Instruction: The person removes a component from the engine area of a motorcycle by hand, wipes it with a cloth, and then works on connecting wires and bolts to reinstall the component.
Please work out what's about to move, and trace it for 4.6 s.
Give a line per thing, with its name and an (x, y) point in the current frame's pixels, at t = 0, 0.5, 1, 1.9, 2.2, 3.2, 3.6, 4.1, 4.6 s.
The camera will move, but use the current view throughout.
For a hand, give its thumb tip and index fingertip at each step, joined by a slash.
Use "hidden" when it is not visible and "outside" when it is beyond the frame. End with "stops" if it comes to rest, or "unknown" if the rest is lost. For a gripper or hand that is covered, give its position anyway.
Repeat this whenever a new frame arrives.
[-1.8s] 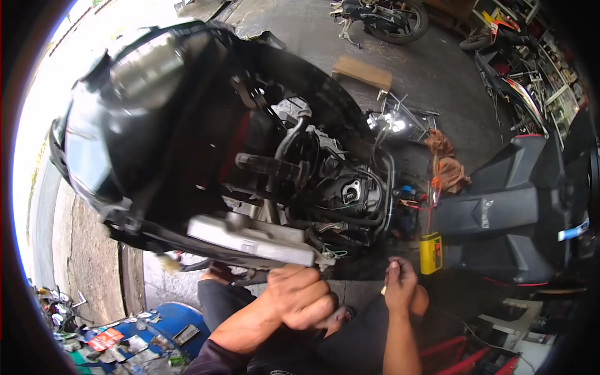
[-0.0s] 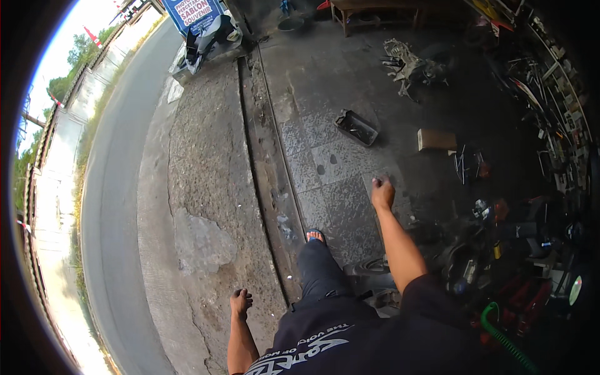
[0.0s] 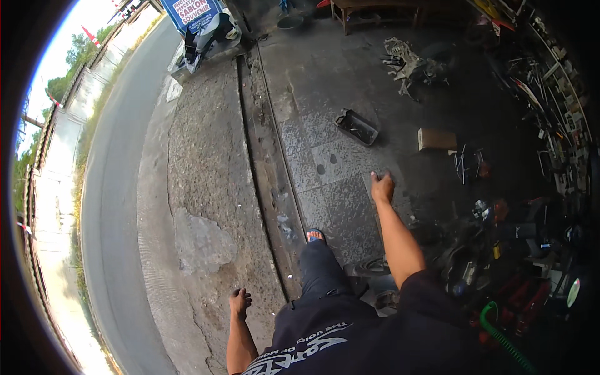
black partly dismantled scooter: (464, 269) (464, 269) (464, 269) (473, 247) stops
left hand: (244, 288)/(245, 288) (238, 238)/(239, 241) (310, 133)/(308, 135) (561, 155)/(564, 151) (564, 170)/(566, 167) (561, 161)/(562, 155) (543, 193)/(543, 193) (471, 233)/(470, 236) (457, 257)/(454, 257)
right hand: (371, 176)/(378, 176) (385, 232)/(387, 233) (420, 224)/(420, 227) (431, 285)/(423, 296) (436, 298)/(418, 307) (430, 309)/(420, 318) (437, 310)/(426, 318) (434, 308)/(421, 315) (428, 312)/(415, 319)

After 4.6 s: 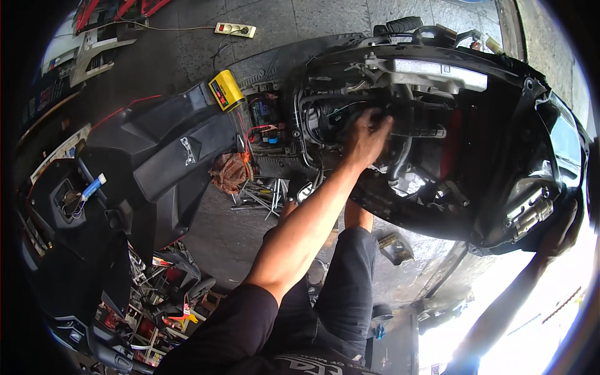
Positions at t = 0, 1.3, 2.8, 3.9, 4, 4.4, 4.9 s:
left hand: (388, 120)/(380, 111) (386, 142)/(381, 133) (377, 115)/(383, 114) (393, 152)/(386, 138) (391, 147)/(385, 138) (386, 120)/(386, 126) (360, 151)/(361, 154)

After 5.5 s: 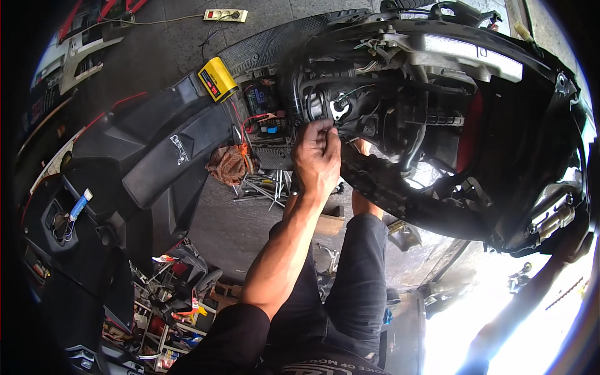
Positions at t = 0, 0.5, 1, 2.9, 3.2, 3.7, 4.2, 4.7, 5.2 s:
black rubber hose: (323, 81) (333, 84) (343, 88) (360, 88) (364, 88) (367, 75) (369, 84) (368, 80) (368, 78)
left hand: (334, 129)/(332, 125) (362, 88)/(354, 84) (346, 102)/(340, 95) (343, 96)/(342, 83) (347, 96)/(346, 79) (352, 91)/(346, 69) (354, 97)/(343, 73) (355, 98)/(346, 72) (356, 99)/(349, 72)
right hand: (584, 186)/(585, 195) (581, 188)/(585, 193) (570, 208)/(579, 197) (379, 84)/(377, 77) (386, 87)/(379, 78) (381, 78)/(369, 78) (395, 82)/(399, 72) (380, 83)/(385, 73) (387, 81)/(394, 70)

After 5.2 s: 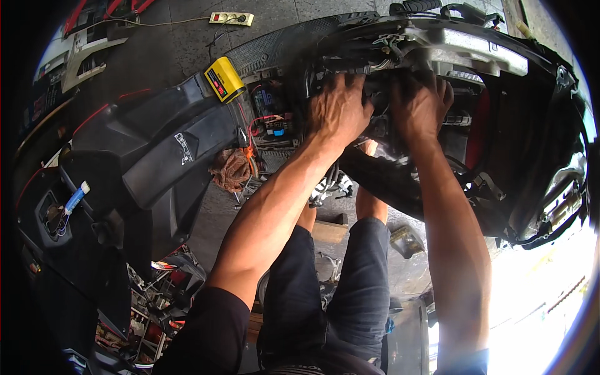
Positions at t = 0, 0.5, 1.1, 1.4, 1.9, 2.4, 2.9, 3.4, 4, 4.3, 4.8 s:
silver throttle body with intake manifold: (330, 187) (330, 187) (330, 187) (330, 187) (330, 187) (326, 185) (323, 200) (322, 189) (305, 181) (299, 189) (287, 191)
black rubber hose: (377, 78) (377, 81) (387, 80) (377, 78) (358, 74) stops
left hand: (366, 99)/(358, 72) (364, 88)/(354, 72) (373, 76)/(359, 76) (355, 87)/(349, 74) (312, 168)/(310, 165) (325, 192)/(303, 166) (309, 185)/(314, 176) (295, 171)/(316, 173) (290, 163)/(314, 153) (298, 182)/(309, 167) (292, 166)/(310, 165)
right hand: (396, 81)/(402, 70) (396, 81)/(404, 66) (399, 69)/(413, 58) (419, 90)/(429, 79) (342, 223)/(341, 214) (330, 196)/(336, 180) (347, 202)/(342, 209) (340, 206)/(350, 185) (313, 185)/(346, 156) (318, 200)/(346, 163) (336, 169)/(330, 159)

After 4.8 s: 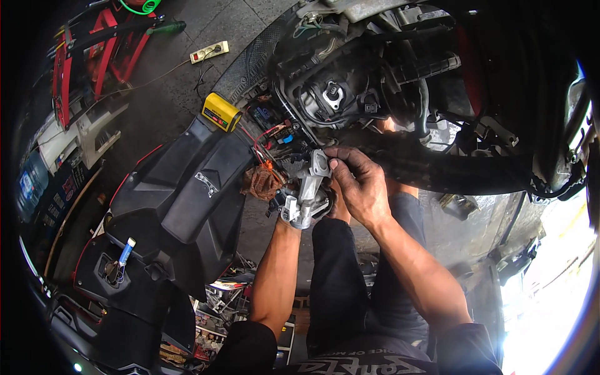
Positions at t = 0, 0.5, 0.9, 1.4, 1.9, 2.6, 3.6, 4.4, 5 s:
silver throttle body with intake manifold: (307, 192) (289, 183) (291, 186) (304, 194) (298, 193) (296, 184) (357, 182) stops
left hand: (304, 169)/(322, 162) (286, 166)/(312, 156) (298, 176)/(317, 160) (298, 177)/(329, 168) (289, 177)/(322, 178) (290, 164)/(318, 165) (340, 169)/(348, 164) (306, 199)/(311, 197) (292, 206)/(298, 202)
right hand: (333, 163)/(327, 155) (316, 157)/(313, 148) (322, 158)/(316, 149) (329, 197)/(329, 177) (331, 197)/(324, 179) (335, 216)/(323, 199) (385, 209)/(384, 206) (184, 281)/(160, 247) (174, 267)/(168, 254)

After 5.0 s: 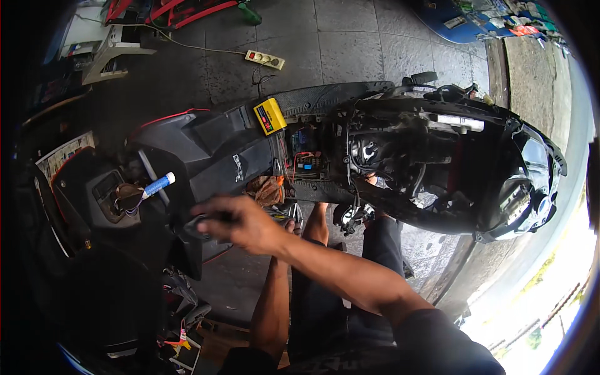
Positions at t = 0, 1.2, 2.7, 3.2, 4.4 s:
small black intake gasket: (197, 226) (371, 182) (373, 149) (374, 148) hidden
left hand: (290, 219)/(292, 218) (365, 182)/(362, 184) (362, 144)/(355, 141) (359, 151)/(359, 148) (359, 159)/(357, 154)
right hand: (209, 224)/(202, 208) (380, 180)/(380, 181) (389, 155)/(389, 150) (389, 153)/(388, 148) (377, 162)/(378, 152)

